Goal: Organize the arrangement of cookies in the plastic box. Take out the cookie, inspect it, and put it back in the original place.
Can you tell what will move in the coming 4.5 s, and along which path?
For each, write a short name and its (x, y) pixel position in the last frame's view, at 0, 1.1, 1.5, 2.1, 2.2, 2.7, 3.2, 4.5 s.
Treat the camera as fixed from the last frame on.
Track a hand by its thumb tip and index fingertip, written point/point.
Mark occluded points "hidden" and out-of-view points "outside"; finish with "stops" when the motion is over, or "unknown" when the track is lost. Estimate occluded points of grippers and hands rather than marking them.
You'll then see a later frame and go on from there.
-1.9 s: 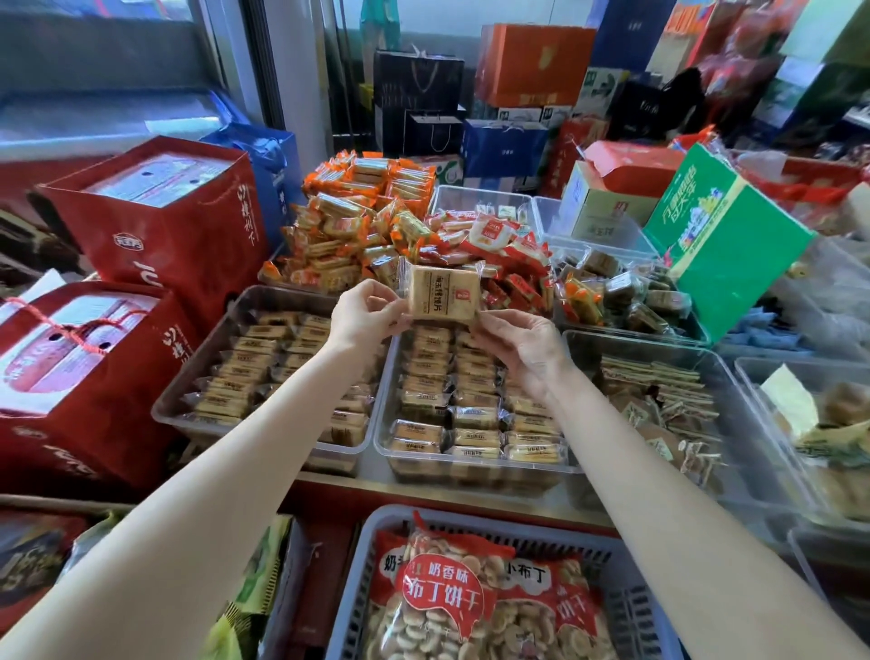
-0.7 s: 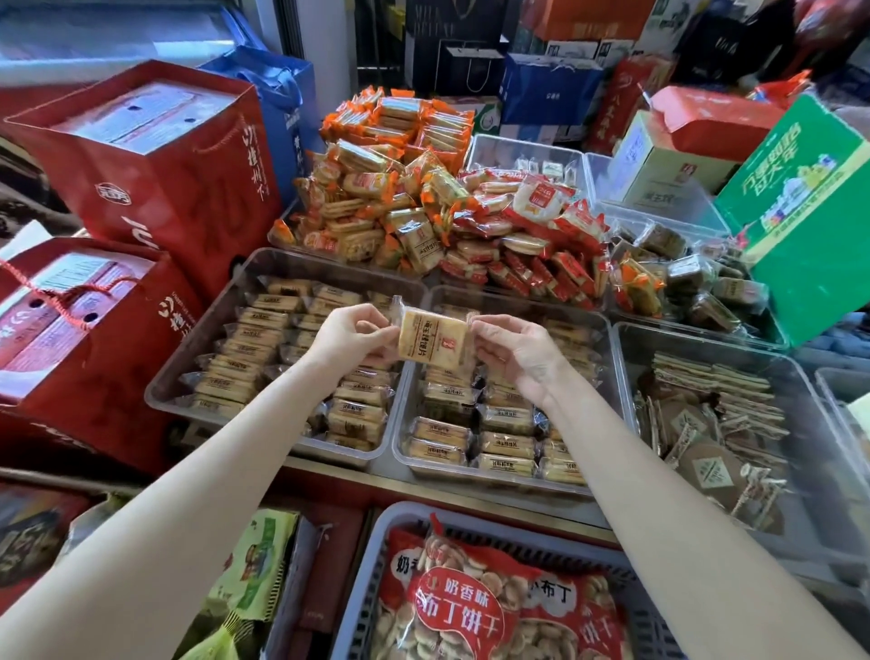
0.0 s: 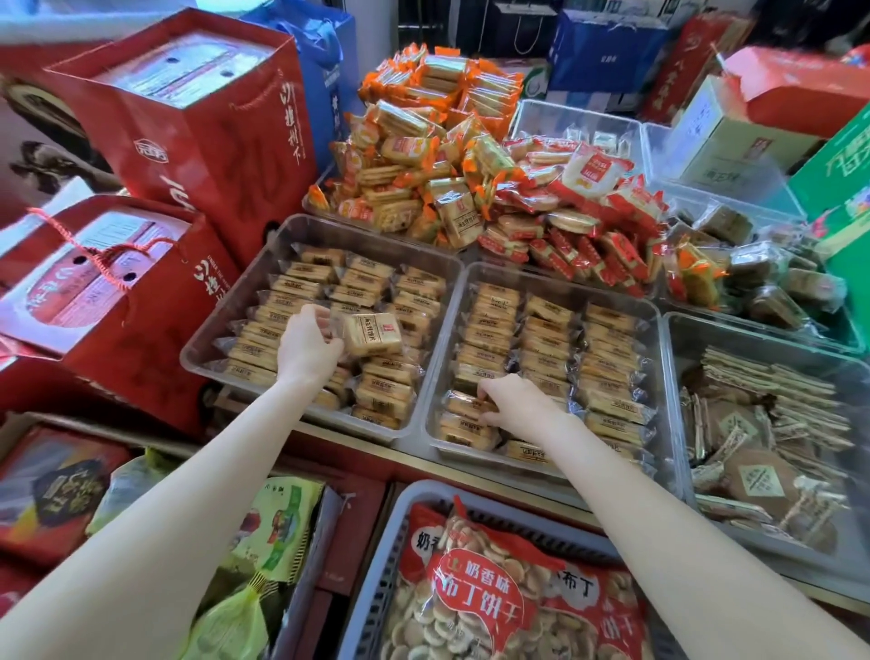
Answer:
wrapped cookie packet: (469, 407) (499, 305) (504, 303) (489, 303) (472, 306) (399, 299) stops
wrapped cookie packet: (465, 431) (465, 431) (465, 431) (465, 431) (465, 431) (465, 431) (458, 423) (502, 292)
left hand: (337, 336)/(325, 312) (445, 313)/(443, 319) (449, 285)/(451, 278) (436, 282)/(438, 289) (419, 287)/(421, 292) (351, 317)/(353, 298) (413, 362)/(432, 351) (454, 298)/(459, 295)
right hand: (477, 413)/(479, 394) (529, 316)/(537, 314) (540, 306)/(550, 310) (528, 308)/(533, 308) (511, 311)/(514, 311) (437, 315)/(433, 309) (467, 434)/(465, 411) (543, 304)/(542, 303)

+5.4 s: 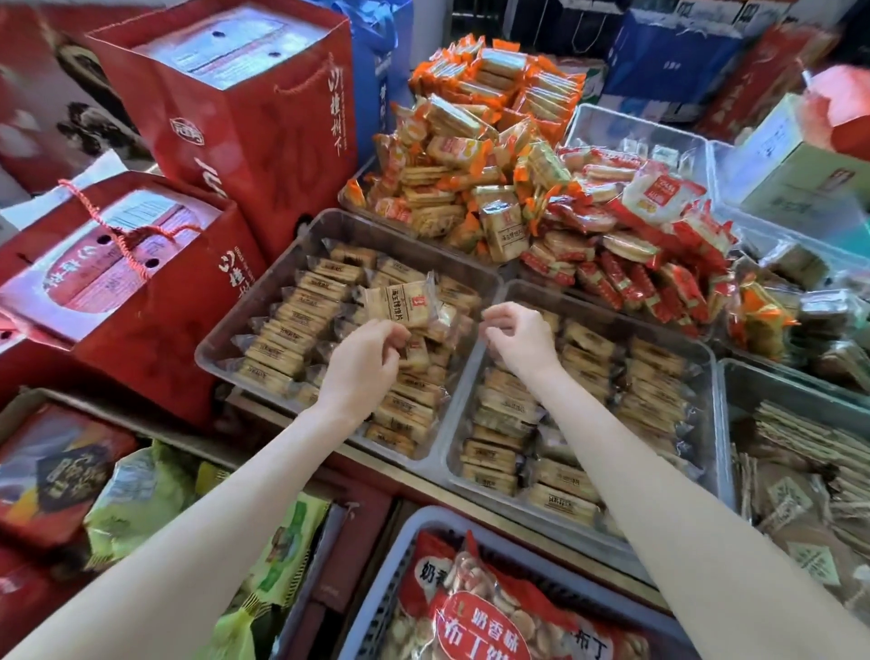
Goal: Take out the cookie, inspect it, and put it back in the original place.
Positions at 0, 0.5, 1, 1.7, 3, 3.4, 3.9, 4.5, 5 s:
pair of wrapped cookie packets: (506, 396) (498, 400) (568, 353) (613, 348) (612, 354) (586, 327) (571, 314) (583, 320) (604, 344)
left hand: (386, 343)/(404, 331) (437, 388)/(465, 365) (521, 348)/(525, 324) (561, 318)/(562, 305) (601, 317)/(578, 277) (578, 334)/(568, 294) (559, 317)/(548, 281) (565, 336)/(547, 289) (560, 370)/(573, 316)
right hand: (489, 327)/(481, 316) (514, 421)/(504, 370) (584, 398)/(589, 339) (640, 405)/(630, 336) (635, 389)/(618, 332) (649, 316)/(659, 308) (628, 356)/(633, 341) (623, 356)/(634, 354) (663, 327)/(645, 310)

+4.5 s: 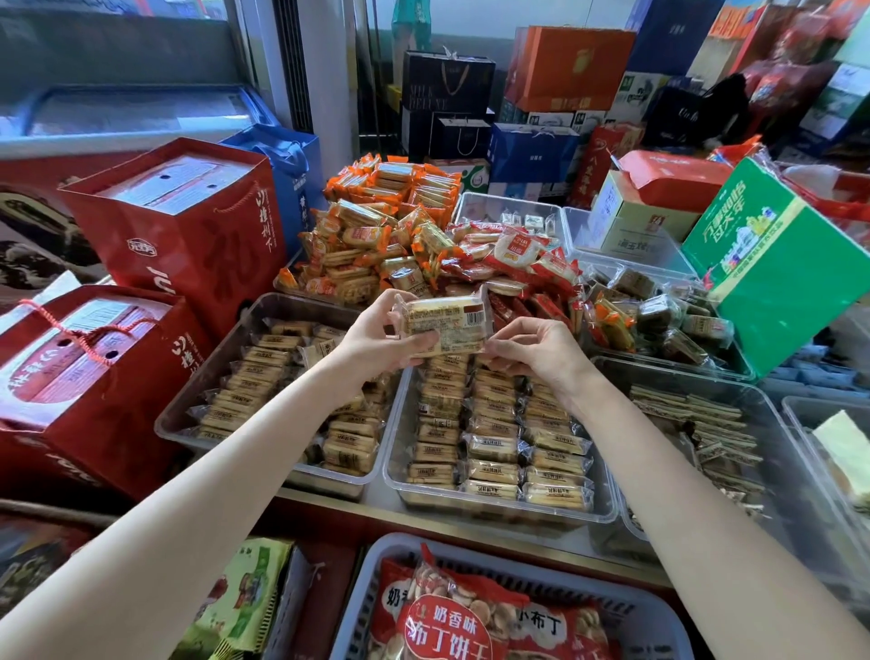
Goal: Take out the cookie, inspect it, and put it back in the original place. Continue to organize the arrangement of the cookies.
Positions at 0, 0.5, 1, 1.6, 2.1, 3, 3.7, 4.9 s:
pair of wrapped cookie packets: (446, 325) (460, 336) (451, 330) (404, 339) (343, 377) (356, 392) stops
small stack of wrapped cookie packets: hidden hidden hidden (439, 393) (434, 394) (455, 344) (486, 340) (488, 331)
left hand: (439, 338)/(424, 312) (445, 365)/(441, 324) (443, 352)/(430, 319) (395, 347)/(390, 342) (337, 381)/(307, 345) (430, 330)/(435, 312) (447, 347)/(451, 336) (442, 317)/(438, 316)
right hand: (483, 347)/(489, 344) (502, 323)/(484, 312) (492, 305)/(494, 303) (454, 351)/(457, 348) (450, 399)/(444, 376) (458, 375)/(461, 328) (501, 379)/(491, 320) (494, 356)/(492, 312)

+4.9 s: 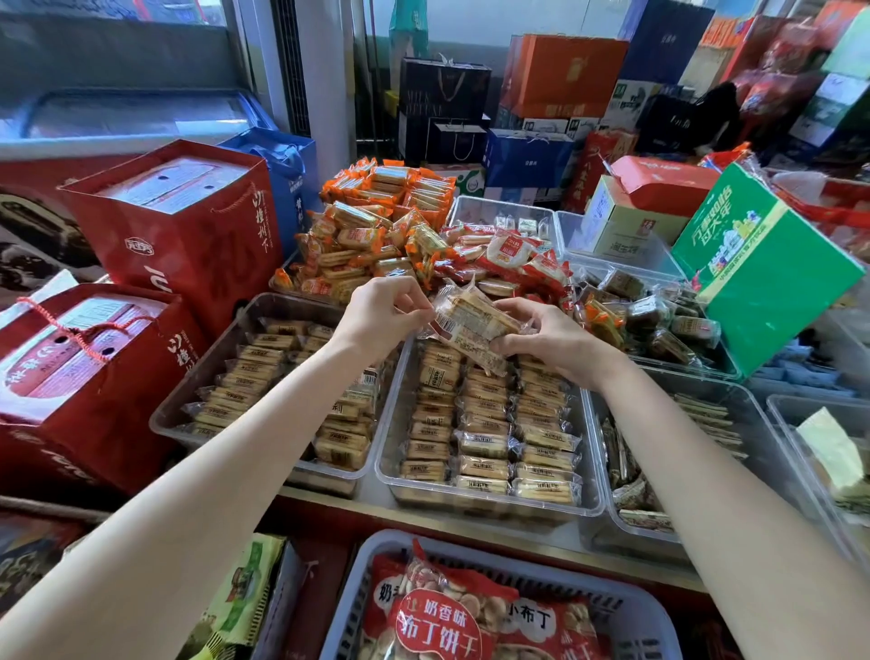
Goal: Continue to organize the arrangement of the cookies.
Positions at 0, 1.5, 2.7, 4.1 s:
small stack of wrapped cookie packets: (476, 327) (456, 337) (426, 331) (311, 322)
left hand: (431, 313)/(428, 312) (442, 360)/(454, 313) (418, 357)/(415, 307) (323, 327)/(295, 316)
right hand: (481, 351)/(481, 309) (489, 304)/(491, 303) (465, 329)/(468, 316) (427, 339)/(418, 332)

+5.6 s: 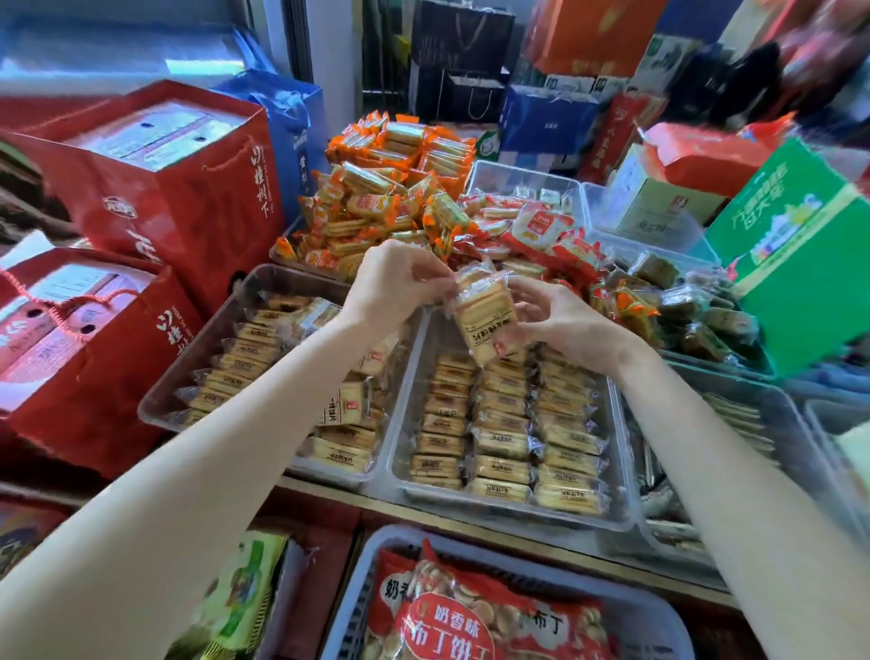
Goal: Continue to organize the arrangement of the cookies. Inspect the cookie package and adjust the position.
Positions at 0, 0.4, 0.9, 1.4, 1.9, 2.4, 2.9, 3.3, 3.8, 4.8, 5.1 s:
small stack of wrapped cookie packets: (485, 316) (510, 334) (524, 337) (523, 329) (530, 327) (523, 320) (516, 320) (484, 294) (484, 302) (486, 320) (486, 326)
left hand: (453, 284)/(449, 278) (486, 288)/(481, 279) (465, 274)/(462, 274) (475, 300)/(481, 295) (471, 311)/(485, 294) (483, 281)/(483, 280) (492, 329)/(497, 283) (466, 303)/(469, 264) (470, 320)/(468, 266) (465, 340)/(474, 270) (465, 347)/(479, 286)
right hand: (491, 334)/(481, 285) (523, 353)/(503, 298) (530, 350)/(516, 296) (523, 336)/(513, 286) (537, 338)/(523, 288) (521, 331)/(523, 268) (529, 318)/(534, 261) (529, 299)/(529, 294) (523, 302)/(521, 293) stops

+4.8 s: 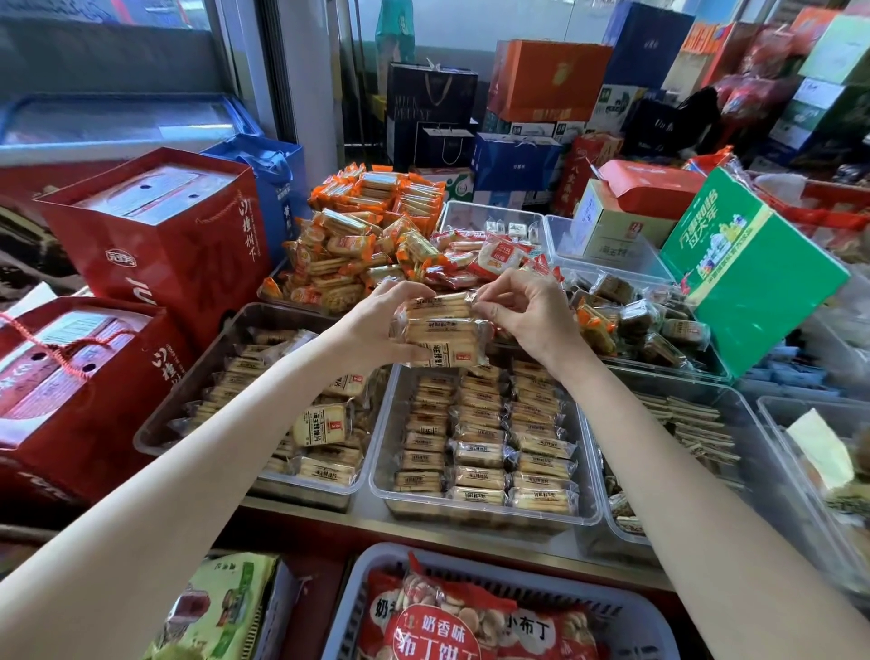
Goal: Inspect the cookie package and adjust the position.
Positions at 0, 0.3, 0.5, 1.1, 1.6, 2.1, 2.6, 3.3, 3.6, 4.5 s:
small stack of wrapped cookie packets: (443, 332) (444, 337) (438, 328) (392, 308) (344, 328) (340, 325) (340, 325) (340, 325) hidden hidden
small stack of wrapped cookie packets: (435, 385) (435, 385) (435, 385) (435, 385) (435, 385) (426, 397) (424, 368) (459, 317) (488, 301) (496, 327)
left hand: (428, 352)/(434, 291) (429, 358)/(438, 305) (418, 352)/(430, 302) (383, 329)/(381, 291) (337, 324)/(316, 299) (397, 377)/(405, 356) (397, 381)/(404, 357) (442, 304)/(442, 289) (408, 278)/(417, 285) (455, 302)/(463, 284)
right hand: (474, 308)/(481, 303) (476, 313)/(477, 304) (475, 330)/(481, 325) (468, 303)/(458, 295) (438, 359)/(431, 361) (427, 380)/(419, 374) (424, 385)/(433, 350) (453, 342)/(462, 283) (488, 328)/(495, 278) (499, 359)/(495, 284)

